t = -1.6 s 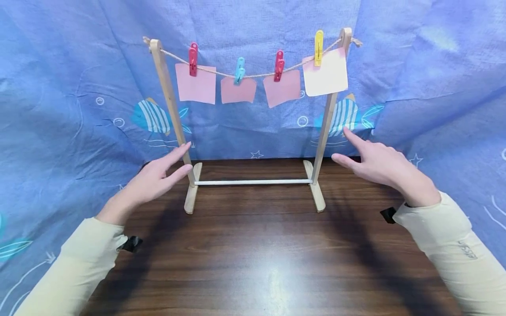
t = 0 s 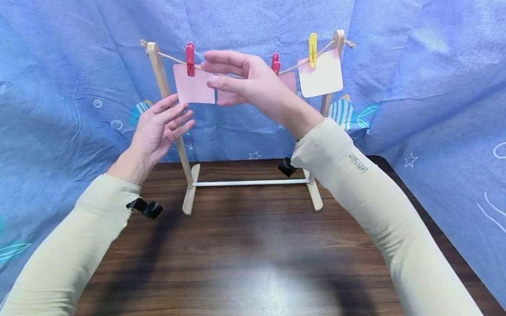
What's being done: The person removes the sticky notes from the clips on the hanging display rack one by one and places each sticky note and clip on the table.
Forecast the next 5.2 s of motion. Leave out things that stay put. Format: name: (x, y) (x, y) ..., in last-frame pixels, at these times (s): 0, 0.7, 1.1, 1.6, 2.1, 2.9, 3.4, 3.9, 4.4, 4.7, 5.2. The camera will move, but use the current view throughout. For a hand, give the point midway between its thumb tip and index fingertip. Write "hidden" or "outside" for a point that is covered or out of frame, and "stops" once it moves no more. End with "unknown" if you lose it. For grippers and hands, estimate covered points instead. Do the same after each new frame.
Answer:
pink sticky note: (195, 85) (189, 89) (189, 90) (188, 87) (187, 87) (187, 88) (186, 89) (182, 87) (181, 88) (185, 97) (194, 113)
red clothespin: (191, 60) (190, 64) (190, 66) (188, 62) (183, 62) (183, 63) (184, 63) (183, 63) (186, 44) (194, 55) (209, 92)
left hand: (179, 99) (176, 99) (177, 100) (180, 92) (180, 93) (182, 93) (183, 94) (179, 93) (177, 97) (180, 103) (185, 120)
right hand: (206, 70) (193, 53) (191, 54) (183, 51) (178, 48) (171, 54) (172, 53) (173, 46) (183, 26) (190, 42) (211, 86)

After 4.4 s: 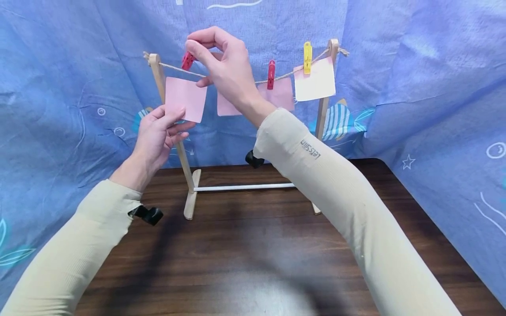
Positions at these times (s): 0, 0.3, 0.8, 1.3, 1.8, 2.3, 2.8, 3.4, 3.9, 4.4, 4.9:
pink sticky note: (185, 99) (190, 108) (198, 123) (208, 146) (209, 174) (211, 194) (210, 201) (209, 206) (215, 212) stops
red clothespin: (189, 58) (198, 70) (213, 104) (246, 133) (279, 164) (295, 176) (297, 189) (301, 199) (302, 201) stops
left hand: (181, 108) (184, 113) (190, 129) (198, 151) (194, 175) (197, 191) (198, 199) (197, 203) stops
right hand: (186, 43) (193, 57) (213, 97) (252, 129) (285, 162) (300, 177) (302, 189) (306, 198) (306, 202) (307, 202) (307, 198)

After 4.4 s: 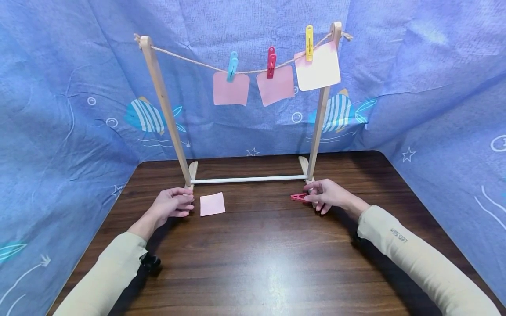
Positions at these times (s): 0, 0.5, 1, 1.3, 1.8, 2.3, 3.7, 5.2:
left hand: (190, 196) (190, 194) (198, 184) (198, 170) (196, 145) (203, 112) (217, 87) (221, 91)
right hand: (306, 195) (305, 191) (303, 168) (302, 156) (293, 140) (272, 111) (235, 55) (228, 56)

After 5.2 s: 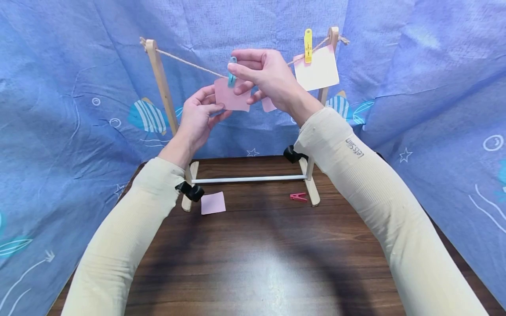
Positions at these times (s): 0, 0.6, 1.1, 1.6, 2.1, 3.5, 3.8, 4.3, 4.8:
pink sticky note: (232, 96) (230, 98) (229, 99) (228, 100) (229, 100) (231, 137) (237, 153) (238, 181) (240, 190)
light blue clothespin: (232, 72) (234, 77) (234, 76) (233, 79) (241, 67) (269, 134) (273, 156) (275, 187) (273, 200)
left hand: (223, 92) (223, 95) (222, 95) (221, 95) (222, 97) (225, 139) (231, 156) (234, 183) (235, 193)
right hand: (230, 58) (233, 72) (235, 71) (237, 71) (247, 61) (276, 135) (279, 157) (280, 188) (278, 201)

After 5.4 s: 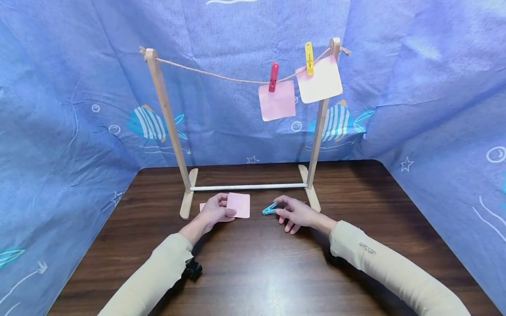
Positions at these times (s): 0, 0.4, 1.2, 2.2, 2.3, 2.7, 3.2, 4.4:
left hand: (234, 208) (237, 212) (237, 211) (239, 171) (241, 162) (250, 129) (251, 101) (267, 104)
right hand: (275, 209) (274, 210) (271, 211) (275, 188) (273, 179) (281, 128) (283, 64) (275, 64)

